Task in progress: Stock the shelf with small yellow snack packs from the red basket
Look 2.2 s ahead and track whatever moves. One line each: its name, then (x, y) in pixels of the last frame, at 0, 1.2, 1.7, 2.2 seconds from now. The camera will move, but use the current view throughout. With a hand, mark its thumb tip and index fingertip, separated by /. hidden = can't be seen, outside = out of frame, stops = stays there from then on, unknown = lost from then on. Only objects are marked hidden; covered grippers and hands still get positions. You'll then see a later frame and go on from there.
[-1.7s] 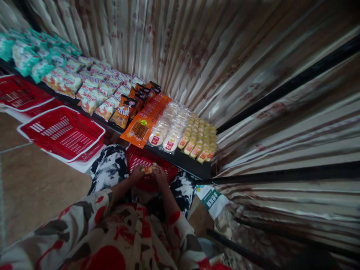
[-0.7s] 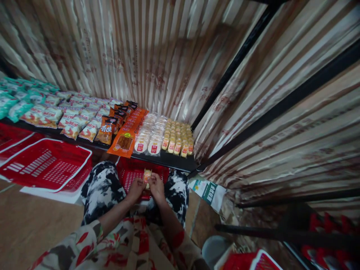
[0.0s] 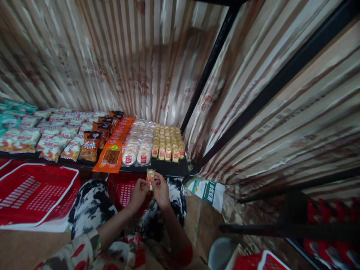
small yellow snack pack: (150, 178) (179, 162) (185, 158) (185, 155)
left hand: (150, 185)/(147, 185) (174, 164)/(175, 169) (181, 163)/(183, 167) (184, 161)/(187, 163)
right hand: (152, 180)/(152, 174) (178, 166)/(182, 160) (182, 166)/(187, 160) (182, 164)/(187, 157)

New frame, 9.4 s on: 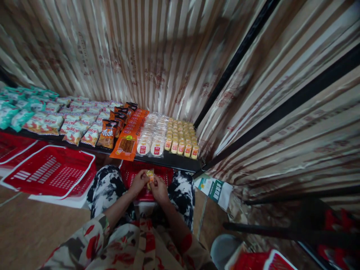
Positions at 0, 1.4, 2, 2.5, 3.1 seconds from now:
small yellow snack pack: (150, 178) (169, 150) stops
left hand: (149, 178)/(150, 173) (167, 158)/(168, 153) (168, 157)/(168, 149) (167, 158)/(169, 150) (167, 158)/(169, 152)
right hand: (152, 182)/(151, 178) (172, 154)/(172, 151) (171, 152)/(173, 149) (172, 153)/(171, 152) (171, 152)/(170, 153)

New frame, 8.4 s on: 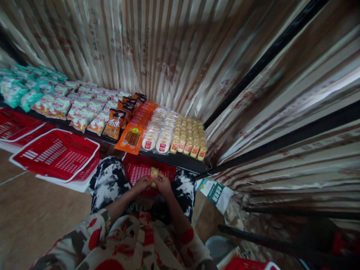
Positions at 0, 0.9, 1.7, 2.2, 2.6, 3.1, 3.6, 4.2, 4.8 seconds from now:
small yellow snack pack: (154, 175) (167, 168) (181, 153) (182, 150) (182, 150) (184, 148) stops
left hand: (155, 182)/(150, 185) (165, 173)/(161, 176) (174, 162)/(176, 157) (174, 160)/(177, 153) (174, 160)/(177, 153) (174, 159)/(178, 155) (174, 159)/(177, 155) (175, 159)/(178, 156) (174, 162)/(179, 159)
right hand: (153, 177)/(153, 177) (167, 172)/(167, 166) (182, 156)/(183, 152) (183, 152)/(184, 149) (183, 152)/(184, 150) (183, 152)/(185, 149) (183, 152)/(186, 148) (182, 151)/(183, 150) (182, 152)/(181, 152)

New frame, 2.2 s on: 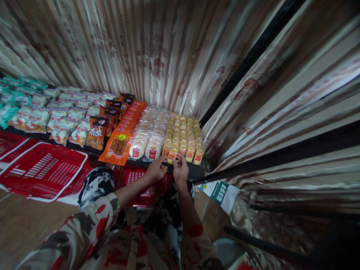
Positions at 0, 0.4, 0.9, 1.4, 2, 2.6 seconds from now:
left hand: (165, 168)/(168, 159) (165, 167)/(168, 159) (165, 167)/(169, 161) (165, 166)/(170, 161) (166, 166)/(170, 162) (165, 170)/(171, 166)

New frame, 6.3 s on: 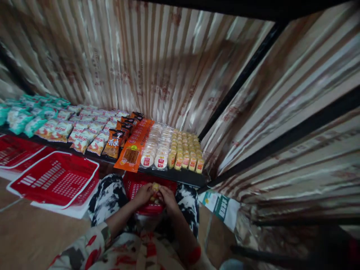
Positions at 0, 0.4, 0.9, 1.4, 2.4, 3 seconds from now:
small yellow snack pack: (155, 190) (158, 187) (161, 182) (167, 177) (189, 168) (187, 167)
left hand: (156, 190)/(157, 189) (157, 184)/(158, 186) (160, 180)/(159, 180) (166, 176)/(164, 177) (181, 178)/(185, 173) (180, 177)/(185, 171)
right hand: (158, 185)/(157, 188) (161, 186)/(160, 184) (162, 185)/(162, 181) (166, 185)/(168, 175) (186, 171)/(191, 165) (187, 170)/(191, 165)

